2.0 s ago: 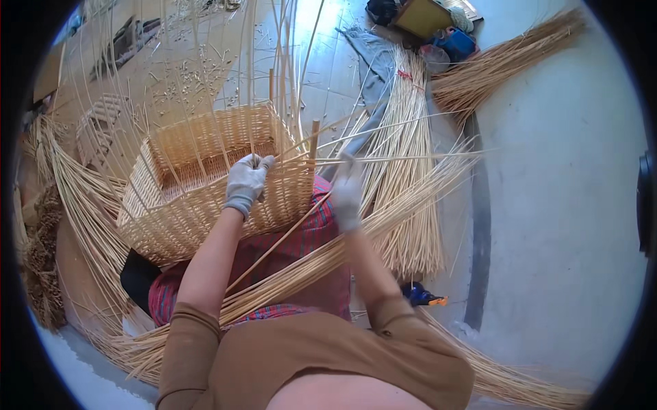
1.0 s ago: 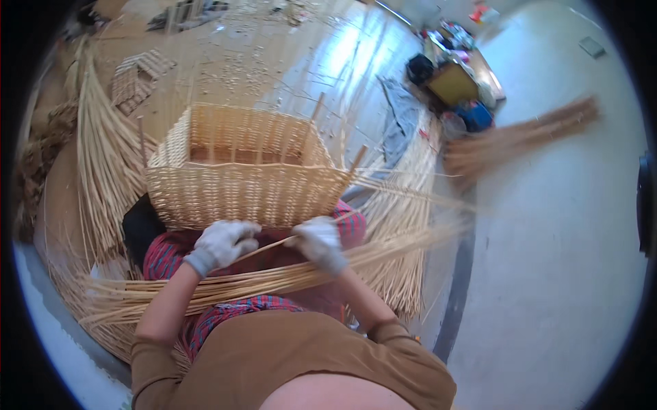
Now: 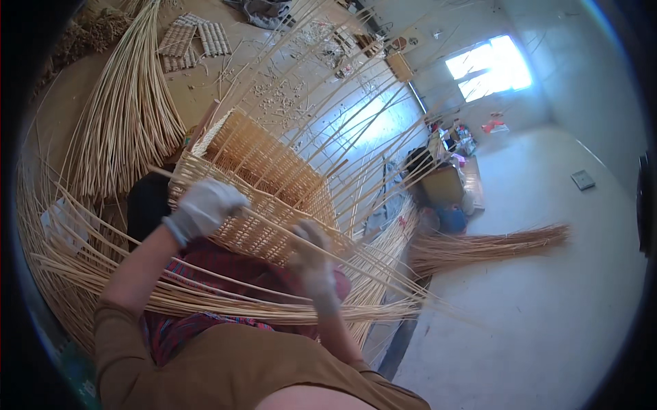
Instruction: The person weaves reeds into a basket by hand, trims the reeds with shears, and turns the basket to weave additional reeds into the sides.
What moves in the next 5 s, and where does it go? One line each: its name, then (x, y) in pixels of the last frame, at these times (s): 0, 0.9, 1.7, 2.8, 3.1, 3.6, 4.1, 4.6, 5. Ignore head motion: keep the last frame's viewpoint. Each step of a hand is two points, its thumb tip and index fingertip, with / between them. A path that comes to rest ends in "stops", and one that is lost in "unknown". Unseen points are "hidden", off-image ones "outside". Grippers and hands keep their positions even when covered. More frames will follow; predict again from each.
rectangular wicker basket: (255, 190) (258, 196) (257, 193) (254, 199) (254, 200) (255, 197) (261, 203) (281, 206) (267, 203)
long thin reed: (308, 244) (319, 235) (318, 74) (360, 236) (355, 117) (396, 249) (402, 168) (412, 270) (423, 227)
left hand: (238, 211)/(240, 210) (205, 168)/(210, 151) (247, 175)/(236, 179) (276, 200)/(266, 203) (274, 192)/(257, 199) (279, 186)/(269, 184) (312, 212)/(295, 216) (337, 217)/(337, 207) (335, 228)/(324, 232)
right hand: (297, 250)/(299, 238) (317, 235)/(319, 238) (304, 96)/(322, 75) (330, 221)/(333, 220) (314, 145)/(337, 122) (337, 234)/(338, 233) (364, 183)/(372, 171) (375, 260)/(381, 262) (399, 209)/(417, 196)

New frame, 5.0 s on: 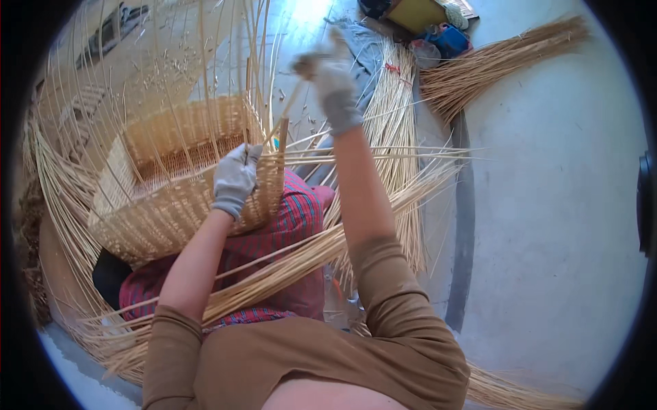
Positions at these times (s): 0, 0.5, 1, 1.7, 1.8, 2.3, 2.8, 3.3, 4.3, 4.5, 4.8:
rectangular wicker basket: (185, 179) (197, 176) (180, 182) (158, 190) (188, 179) (131, 222) (145, 193) (147, 189) (151, 186) (155, 180) (153, 179)
long thin reed: (306, 72) (380, 127) (352, 166) (334, 172) (343, 184) (343, 184) hidden hidden hidden hidden hidden
long thin reed: (257, 260) (257, 260) (257, 260) (257, 260) (257, 260) (177, 246) (197, 181) (201, 193) (117, 114) (90, 102) (166, 177)
left hand: (256, 146)/(253, 157) (282, 163)/(291, 123) (278, 165)/(268, 137) (295, 192)/(297, 151) (250, 255)/(252, 233) (108, 289)/(107, 286) (100, 215)/(91, 203) (102, 217)/(93, 203) (126, 195)/(125, 201) (124, 185)/(126, 193) (120, 187)/(122, 190)
right hand: (307, 65)/(320, 30) (363, 120)/(370, 110) (255, 187)/(250, 152) (280, 132)/(292, 131) (304, 129)/(315, 122) (158, 305)/(153, 300) (194, 189)/(195, 184) (188, 197)/(191, 196) (111, 139)/(99, 118) (78, 122)/(77, 96) (160, 181)/(155, 185)

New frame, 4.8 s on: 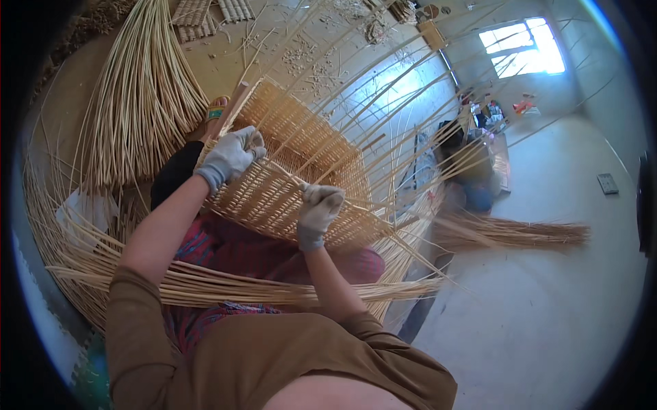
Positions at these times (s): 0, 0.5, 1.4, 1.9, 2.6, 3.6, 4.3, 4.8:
rectangular wicker basket: (293, 169) (296, 177) (299, 182) (296, 182) (300, 186) (290, 178) stops
long thin reed: (334, 193) (352, 210) (378, 218) (394, 229) (408, 250) (426, 255) hidden hidden
long thin reed: hidden hidden hidden hidden hidden hidden (312, 225) (228, 324)
left hand: (261, 145)/(256, 146) (262, 150)/(244, 152) (308, 164)/(299, 153) (330, 193)/(323, 193) (359, 203)/(357, 200) (243, 245)/(244, 238) (221, 197)/(240, 192) (185, 134)/(198, 120)
right hand: (342, 198)/(325, 191) (328, 191)/(320, 191) (373, 207)/(370, 201) (379, 215)/(385, 213) (395, 239)/(400, 238) (275, 287)/(272, 285) (308, 216)/(285, 205) (149, 285)/(137, 258)

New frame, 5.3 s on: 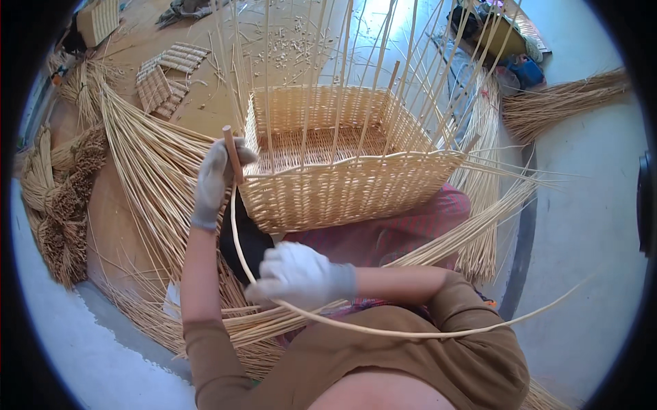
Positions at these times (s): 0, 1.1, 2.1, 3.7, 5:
long thin reed: (344, 326) (389, 152) (288, 38) (417, 158) (464, 155)
left hand: (219, 143)/(242, 142) (266, 184)/(244, 170) (266, 169)/(246, 172) (296, 156)/(288, 155) (318, 146)/(308, 153)
right hand: (272, 300)/(257, 292) (326, 156)/(331, 158) (252, 60)/(281, 30) (381, 154)/(374, 151) (412, 147)/(412, 144)

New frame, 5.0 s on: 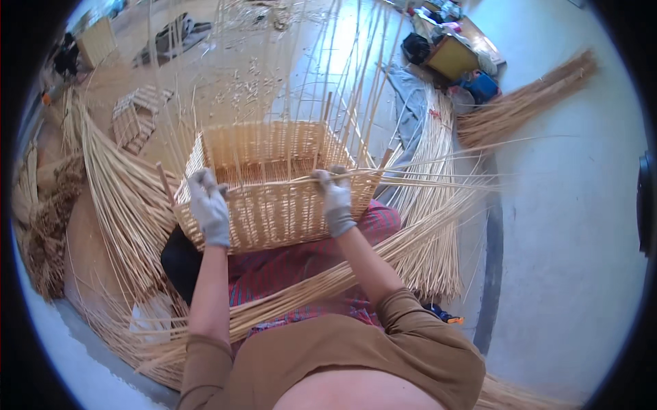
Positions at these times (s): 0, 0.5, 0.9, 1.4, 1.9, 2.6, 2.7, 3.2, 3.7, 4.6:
rectangular wicker basket: (275, 188) (272, 188) (270, 189) (279, 192) (291, 187) (291, 183) (297, 182) (289, 186) (295, 185) (264, 183)
long thin reed: (375, 169) (332, 98) (412, 162) (319, 73) (444, 160) (414, 138) (415, 153) (414, 179) (321, 183) hidden
left hand: (232, 175)/(225, 181) (270, 174)/(268, 182) (268, 164)/(261, 174) (310, 171)/(306, 180) (314, 156)/(300, 154) (353, 169)/(350, 165) (361, 172)/(359, 152) (357, 178)/(376, 155) (301, 163)/(307, 165) (137, 196)/(133, 183)
right hand: (321, 169)/(322, 166) (311, 132)/(312, 117) (351, 178)/(342, 177) (334, 126)/(333, 104) (394, 170)/(389, 165) (397, 146)/(403, 134) (406, 154)/(410, 147) (413, 181)/(420, 181) (376, 155)/(379, 153) (266, 233)/(267, 226)

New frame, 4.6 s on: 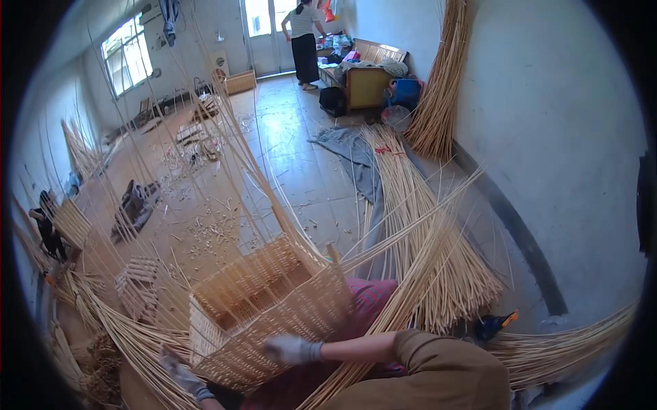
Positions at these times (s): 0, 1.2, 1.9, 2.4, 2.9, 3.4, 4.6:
rectangular wicker basket: (267, 313) (283, 308) (268, 309) (259, 289) (261, 287) (254, 286) (234, 265)
left hand: (171, 355)/(165, 345) (335, 303)/(305, 276) (173, 319)/(158, 306) (166, 280)/(167, 276) (162, 287)/(171, 282) (186, 316)/(191, 315) (199, 300)/(199, 303)
right hand: (286, 352)/(285, 346) (332, 294)/(328, 293) (300, 214)/(308, 217) (284, 199)/(292, 201) (294, 196)/(297, 200) (384, 320)/(374, 322) (415, 361)/(424, 354)

